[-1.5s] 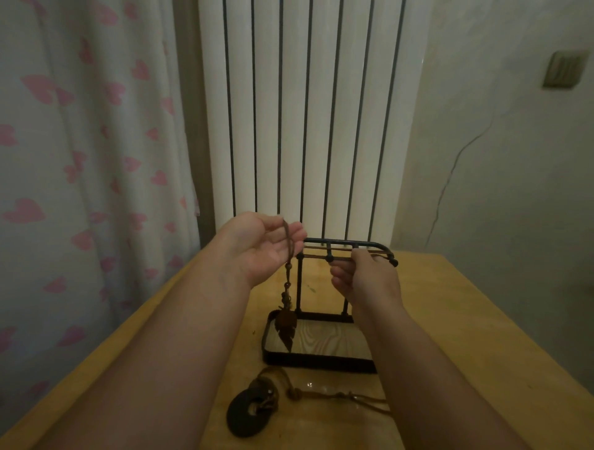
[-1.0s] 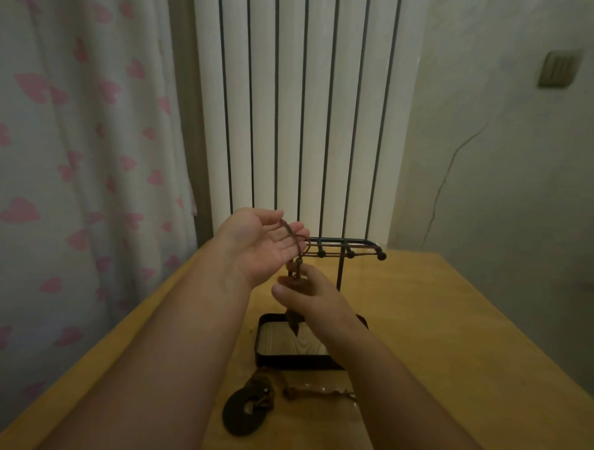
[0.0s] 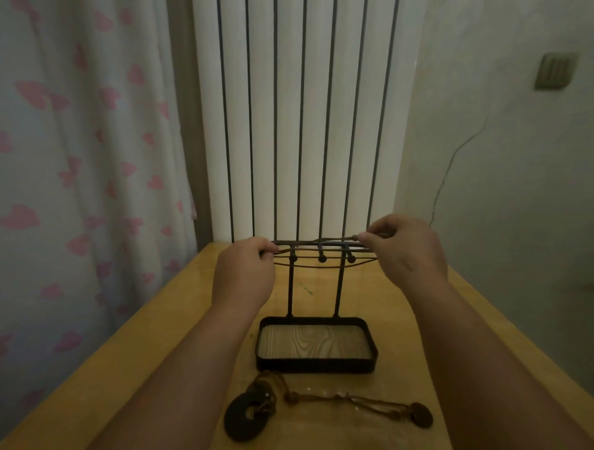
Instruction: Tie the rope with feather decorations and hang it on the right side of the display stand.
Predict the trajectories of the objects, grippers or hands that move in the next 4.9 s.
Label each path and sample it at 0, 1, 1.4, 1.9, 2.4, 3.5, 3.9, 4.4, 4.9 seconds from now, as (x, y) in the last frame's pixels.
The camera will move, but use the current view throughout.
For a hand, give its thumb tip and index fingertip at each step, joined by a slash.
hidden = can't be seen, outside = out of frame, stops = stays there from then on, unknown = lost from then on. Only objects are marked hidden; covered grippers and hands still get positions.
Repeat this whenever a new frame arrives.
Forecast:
brown cord necklace with feather pendant: (323, 241) (336, 255) stops
brown cord necklace with dark ring pendant: (293, 398) (293, 398) (293, 398) (293, 398) (293, 398) (309, 347) (305, 345) (308, 361) (319, 363)
left hand: (264, 245)/(273, 240) (264, 245)/(270, 236) (264, 251)/(269, 232) (268, 289)/(273, 283) (338, 391)/(333, 361) (299, 342)/(312, 342) (298, 346)/(306, 349) (307, 351)/(312, 354) (313, 358)/(314, 346)
right hand: (361, 225)/(366, 226) (392, 257)/(385, 247) (395, 265)/(383, 265) (373, 306)/(370, 310) (354, 366)/(341, 364) (365, 340)/(355, 358) (355, 342)/(342, 352) (310, 359)/(311, 355) (324, 346)/(318, 343)

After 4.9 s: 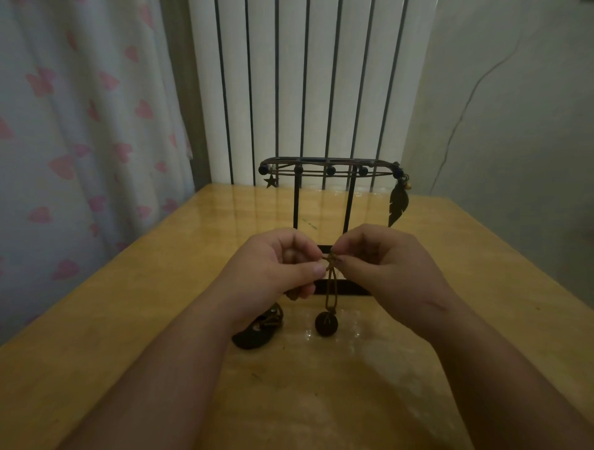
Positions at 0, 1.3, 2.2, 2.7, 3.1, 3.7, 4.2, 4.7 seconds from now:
brown cord necklace with dark ring pendant: (330, 269) (331, 281) (331, 282) (334, 283) (333, 286) (321, 297) (322, 306) (324, 292)
left hand: (322, 268)/(324, 256) (324, 258)/(330, 257) (326, 254)/(332, 258) (329, 257)/(337, 261) (324, 259)/(329, 269) (321, 260)/(323, 272) (326, 266)/(328, 276) (314, 252)/(321, 265)
right hand: (335, 255)/(329, 250) (331, 271)/(334, 243) (336, 258)/(332, 261) (335, 258)/(328, 270) (333, 257)/(326, 278) (321, 264)/(315, 262) (321, 266)/(328, 270) (344, 252)/(334, 254)

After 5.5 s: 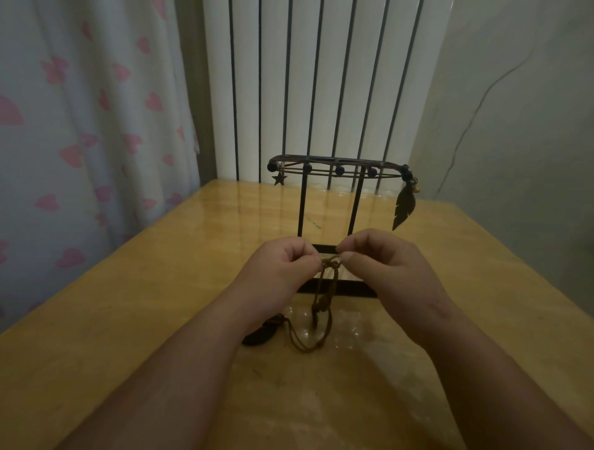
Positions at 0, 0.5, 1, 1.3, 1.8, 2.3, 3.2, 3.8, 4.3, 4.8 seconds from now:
brown cord necklace with dark ring pendant: (327, 294) (330, 295) (329, 300) (323, 294) (323, 297) (324, 294) (330, 295) (325, 293) (324, 298) (339, 281)
left hand: (322, 256)/(326, 269) (324, 259)/(329, 272) (324, 266)/(328, 279) (315, 262)/(320, 276) (318, 263)/(323, 277) (315, 254)/(323, 267) (318, 262)/(331, 258) (316, 251)/(327, 259) (321, 251)/(332, 271) (325, 255)/(331, 249)
right hand: (340, 252)/(333, 250) (350, 252)/(345, 249) (339, 258)/(335, 269) (362, 244)/(355, 260) (328, 263)/(323, 256) (352, 251)/(348, 267) (337, 264)/(338, 263) (334, 264)/(335, 258) (331, 267)/(332, 272) (350, 246)/(344, 249)

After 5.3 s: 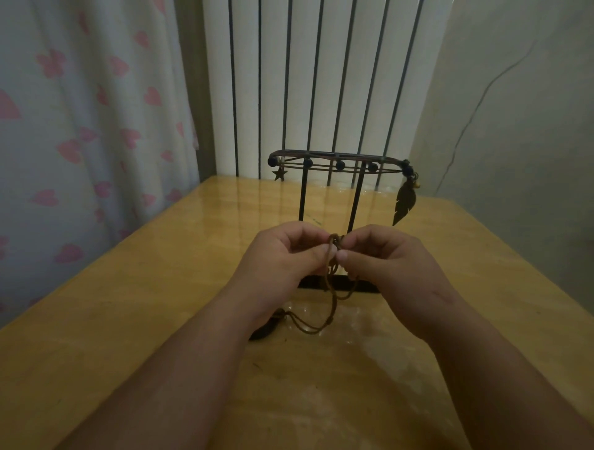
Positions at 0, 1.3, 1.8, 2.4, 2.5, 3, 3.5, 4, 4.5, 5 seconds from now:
brown cord necklace with dark ring pendant: (331, 281) (330, 285) (327, 278) (323, 276) (326, 274) (320, 276) (330, 274) (327, 274) (332, 275) (325, 274)
left hand: (332, 248)/(339, 243) (324, 256)/(331, 232) (321, 251)/(338, 231) (322, 245)/(332, 236) (323, 243)/(336, 237) (324, 237)/(332, 236) (323, 243)/(329, 244) (317, 244)/(334, 238) (323, 245)/(338, 238) (317, 240)/(329, 237)
right hand: (337, 253)/(333, 251) (339, 250)/(330, 252) (339, 246)/(336, 248) (340, 252)/(329, 240) (340, 252)/(334, 233) (346, 246)/(342, 237) (334, 255)/(334, 227) (342, 263)/(331, 240) (344, 252)/(341, 247) (330, 245)/(328, 234)

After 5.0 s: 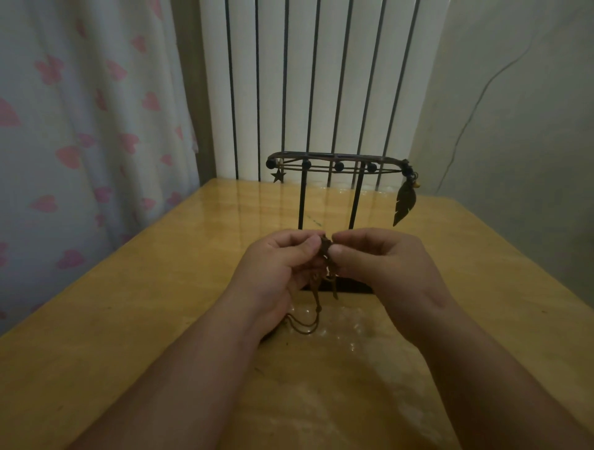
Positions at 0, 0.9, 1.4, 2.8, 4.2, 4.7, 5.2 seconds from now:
brown cord necklace with dark ring pendant: (325, 276) (328, 259) (341, 260) (330, 291) (375, 297) (374, 294) (355, 292)
left hand: (317, 242)/(328, 238) (294, 216)/(314, 234) (334, 266)/(347, 273) (340, 259)/(342, 253) (341, 250)/(344, 252) (338, 251)/(346, 251) (335, 244)/(343, 250)
right hand: (329, 247)/(328, 236) (408, 209)/(392, 203) (434, 200)/(417, 198) (347, 234)/(339, 239) (358, 236)/(344, 235) (353, 239)/(341, 238) (365, 236)/(349, 225)

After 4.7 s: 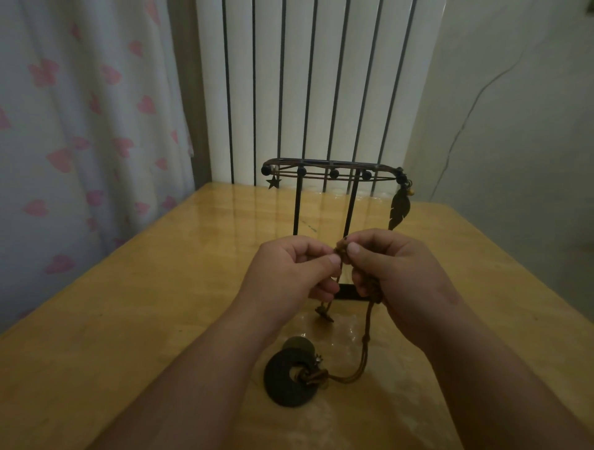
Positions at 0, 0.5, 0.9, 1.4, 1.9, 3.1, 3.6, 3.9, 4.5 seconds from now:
brown cord necklace with dark ring pendant: (368, 302) (350, 300) (333, 303) (332, 301) (333, 301) (339, 308) (340, 308) (336, 309) (327, 313)
left hand: (332, 258)/(340, 259) (330, 252)/(337, 258) (327, 251)/(336, 261) (322, 247)/(333, 256) (319, 251)/(331, 259) (330, 259)/(339, 270) (320, 256)/(330, 266) (317, 256)/(330, 262) (314, 248)/(318, 251)
right hand: (348, 246)/(336, 246) (359, 243)/(344, 233) (339, 251)/(331, 241) (339, 251)/(338, 237) (347, 252)/(341, 248) (356, 249)/(350, 232) (360, 262)/(355, 257) (348, 255)/(352, 258) (330, 265)/(326, 268)

